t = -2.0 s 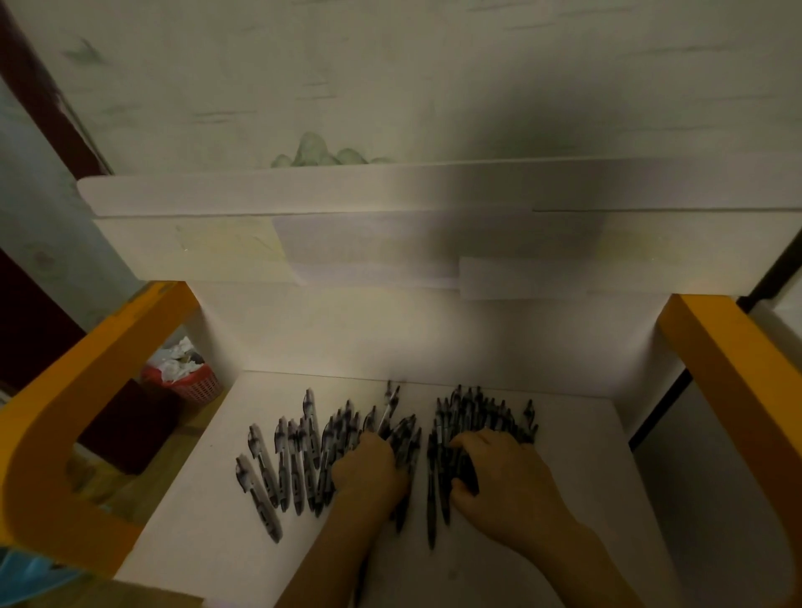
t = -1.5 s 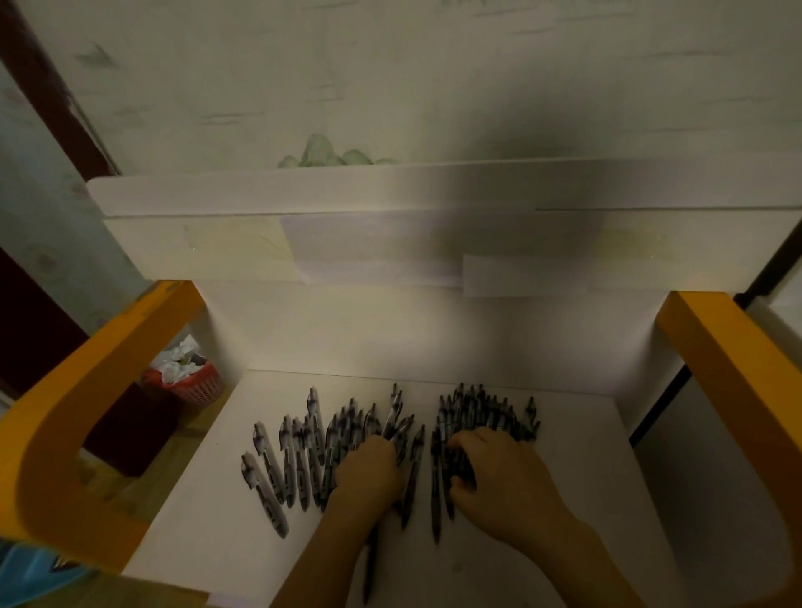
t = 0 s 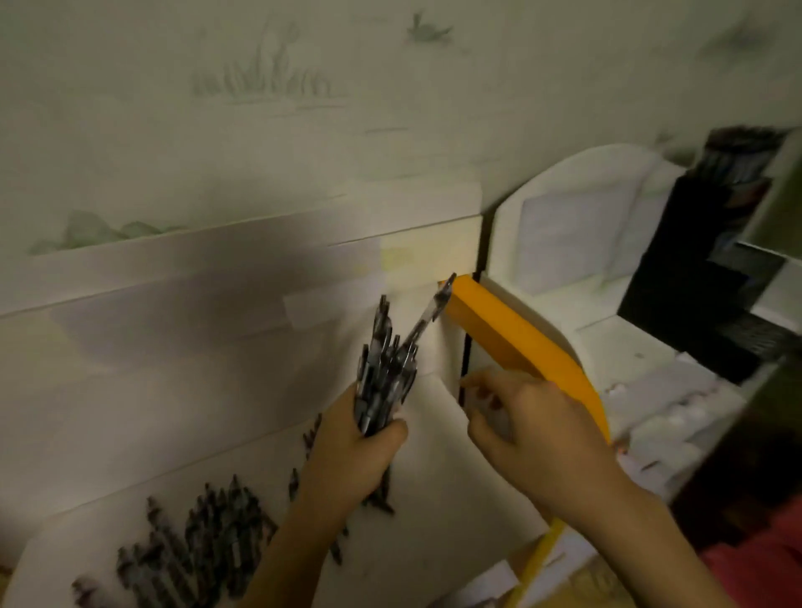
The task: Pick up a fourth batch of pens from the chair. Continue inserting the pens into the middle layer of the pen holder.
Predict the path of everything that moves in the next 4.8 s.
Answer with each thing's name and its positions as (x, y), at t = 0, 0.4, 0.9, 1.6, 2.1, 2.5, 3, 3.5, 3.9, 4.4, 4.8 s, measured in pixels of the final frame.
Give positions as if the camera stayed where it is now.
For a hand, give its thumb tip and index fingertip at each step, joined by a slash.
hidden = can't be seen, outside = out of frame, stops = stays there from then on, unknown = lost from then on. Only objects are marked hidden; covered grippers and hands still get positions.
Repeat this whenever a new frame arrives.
bunch of black pens: (382, 380) (659, 349) outside (801, 228) (796, 222) (794, 222) (763, 230) (755, 230) (754, 231) (773, 228) (788, 218)
black and clear pen: (424, 320) (735, 281) outside outside outside outside (787, 197) (768, 219) (752, 235) hidden hidden
left hand: (399, 422)/(394, 423) (681, 398)/(685, 392) outside outside outside outside (781, 245)/(777, 244) (775, 245)/(770, 243) (774, 246)/(767, 244) (793, 240)/(795, 239) outside
right hand: (462, 404)/(453, 373) (754, 380)/(738, 345) outside outside outside outside (786, 189)/(785, 182) (769, 202)/(761, 198) (748, 224)/(747, 220) outside/(793, 208) (787, 220)/(785, 216)

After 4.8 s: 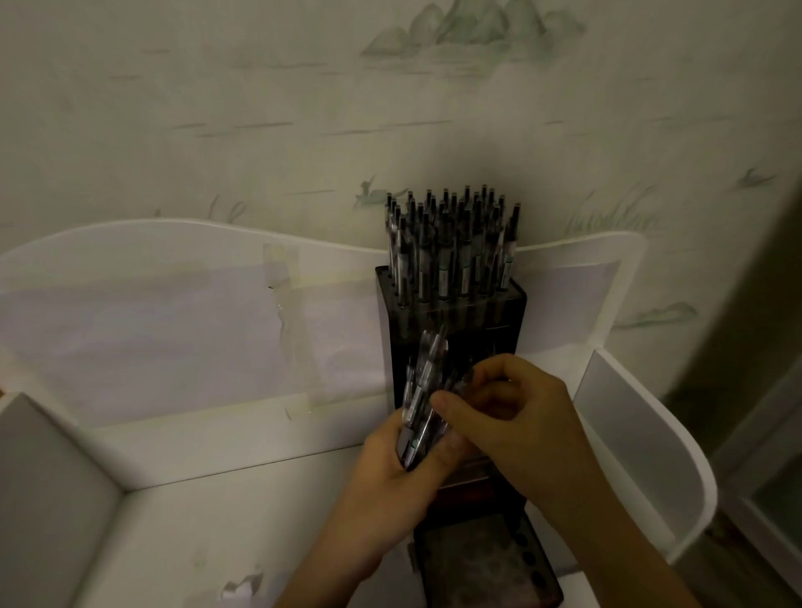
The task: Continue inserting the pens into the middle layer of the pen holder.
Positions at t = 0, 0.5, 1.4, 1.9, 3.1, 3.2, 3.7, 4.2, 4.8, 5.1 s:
bunch of black pens: (424, 401) (417, 396) (406, 385) (400, 383) (326, 426) (326, 421) (318, 412) (316, 417) (333, 421) (348, 420)
black and clear pen: (445, 407) (534, 367) (508, 372) (508, 377) hidden hidden hidden hidden hidden hidden
black and clear pen: hidden hidden hidden hidden (430, 348) (425, 370) (414, 390) (410, 396) hidden hidden
black and clear pen: hidden hidden hidden hidden (320, 393) (322, 388) (315, 375) (313, 378) (330, 382) (345, 383)
left hand: (469, 429)/(469, 425) (447, 420)/(437, 446) (431, 403)/(410, 430) (427, 405)/(411, 427) (351, 438)/(349, 450) (352, 431)/(349, 445) (345, 429)/(340, 444) (344, 431)/(341, 445) (363, 439)/(360, 453) (376, 442)/(372, 462)
right hand: (435, 401)/(456, 386) (547, 340)/(556, 318) (506, 335)/(515, 321) (504, 369)/(518, 348) (425, 309)/(443, 308) (416, 330)/(437, 329) (400, 360)/(425, 362) (394, 377)/(417, 379) (388, 394)/(430, 377) (396, 369)/(400, 354)

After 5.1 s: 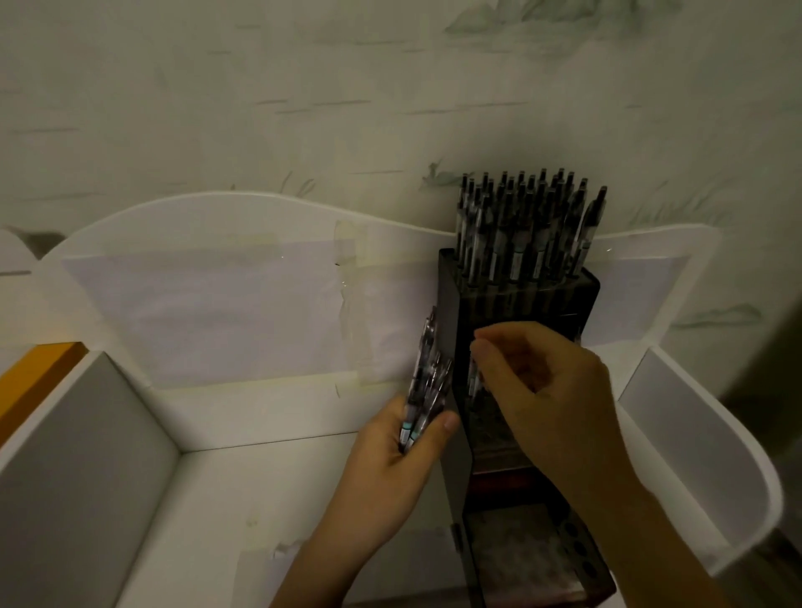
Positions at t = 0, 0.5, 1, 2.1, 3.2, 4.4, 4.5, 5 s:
bunch of black pens: (425, 392) (451, 415) (431, 407) (424, 399) (444, 400) (434, 387) (432, 387) (441, 387)
black and clear pen: (422, 357) (456, 377) (552, 315) (498, 376) hidden hidden hidden hidden
black and clear pen: hidden hidden hidden hidden (455, 408) (542, 358) (539, 360) (519, 369)
left hand: (454, 416)/(448, 434) (483, 435)/(471, 440) (461, 414)/(441, 439) (454, 406)/(443, 430) (478, 415)/(479, 403) (458, 391)/(446, 419) (453, 391)/(431, 418) (464, 392)/(460, 420)
right hand: (475, 346)/(476, 332) (467, 349)/(458, 331) (575, 283)/(568, 259) (496, 368)/(500, 344) (452, 400)/(458, 390) (546, 324)/(552, 317) (540, 328)/(548, 322) (512, 338)/(522, 334)

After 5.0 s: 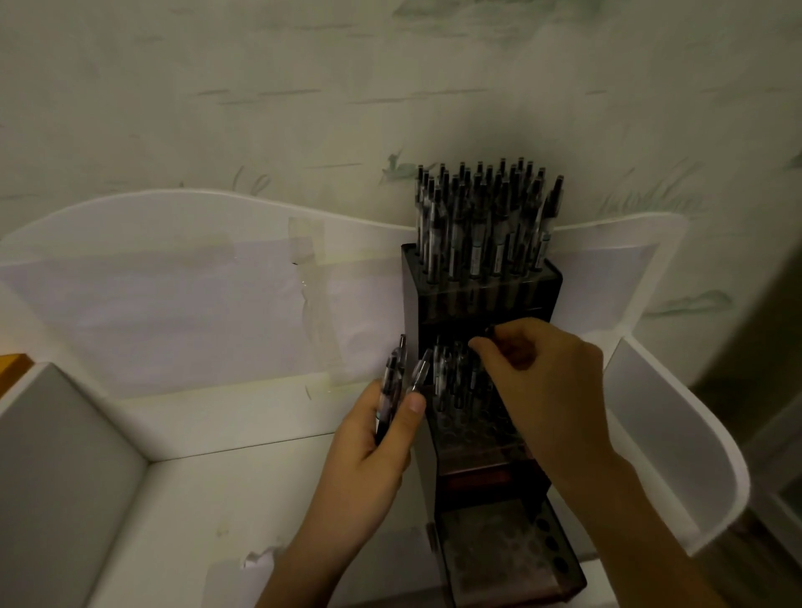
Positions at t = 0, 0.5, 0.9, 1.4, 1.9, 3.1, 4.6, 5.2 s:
bunch of black pens: (396, 391) (413, 391) (433, 400) (408, 386) (409, 388) (417, 382) hidden hidden
black and clear pen: (419, 376) (433, 380) (457, 400) (546, 361) (525, 355) (503, 382) hidden hidden
black and clear pen: hidden hidden hidden hidden hidden hidden (550, 349) (521, 369)
left hand: (420, 395)/(415, 425) (432, 401)/(433, 419) (467, 421)/(482, 397) (429, 385)/(417, 426) (430, 389)/(421, 427) (438, 390)/(432, 426) (448, 397)/(464, 434) (450, 397)/(463, 429)
right hand: (474, 336)/(484, 332) (480, 364)/(501, 340) (459, 394)/(456, 383) (574, 326)/(577, 319) (533, 319)/(536, 312) (497, 359)/(507, 344) (549, 322)/(560, 332) (511, 343)/(521, 340)

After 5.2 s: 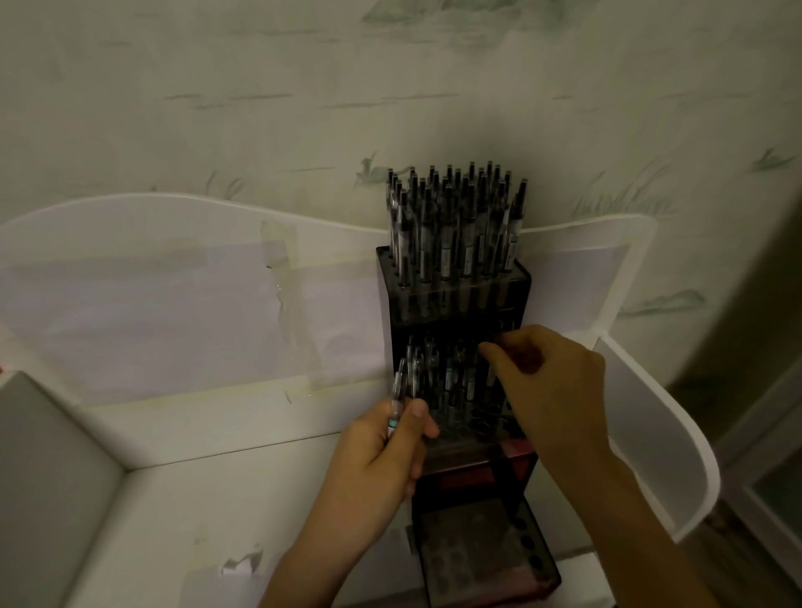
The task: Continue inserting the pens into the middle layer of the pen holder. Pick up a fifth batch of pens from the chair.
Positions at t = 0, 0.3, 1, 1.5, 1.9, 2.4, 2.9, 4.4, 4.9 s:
black and clear pen: (396, 402) (401, 403) (451, 383) (548, 334) (532, 347) (522, 348) (509, 377) hidden hidden
left hand: (419, 397)/(434, 430) (425, 401)/(435, 428) (469, 407)/(489, 406) (433, 388)/(437, 369) (443, 395)/(444, 373) (443, 399)/(444, 375) (446, 399)/(447, 374) outside unknown
right hand: (483, 343)/(492, 341) (488, 364)/(498, 349) (456, 382)/(454, 375) (553, 303)/(555, 304) (532, 313)/(538, 314) (522, 319)/(530, 321) (506, 353)/(513, 348) outside outside

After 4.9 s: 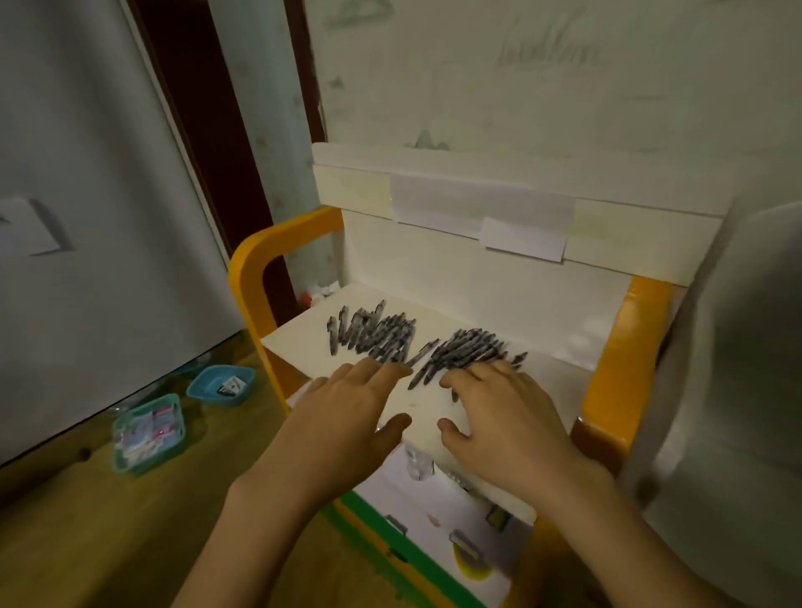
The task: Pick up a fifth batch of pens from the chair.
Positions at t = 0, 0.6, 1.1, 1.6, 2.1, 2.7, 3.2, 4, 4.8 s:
bunch of black pens: hidden (449, 323) (457, 342) (460, 347) (461, 344) (458, 341) (451, 335) (523, 272) hidden
left hand: (418, 404)/(420, 349) (441, 331)/(446, 308) (467, 352)/(447, 342) (471, 357)/(452, 348) (463, 353)/(454, 351) (459, 352)/(448, 348) (447, 342)/(439, 339) (522, 290)/(518, 293) unknown
right hand: (434, 411)/(435, 373) (451, 350)/(462, 333) (477, 350)/(489, 333) (477, 351)/(489, 336) (481, 356)/(489, 344) (482, 352)/(490, 342) (473, 343)/(485, 333) (502, 328)/(520, 324) unknown

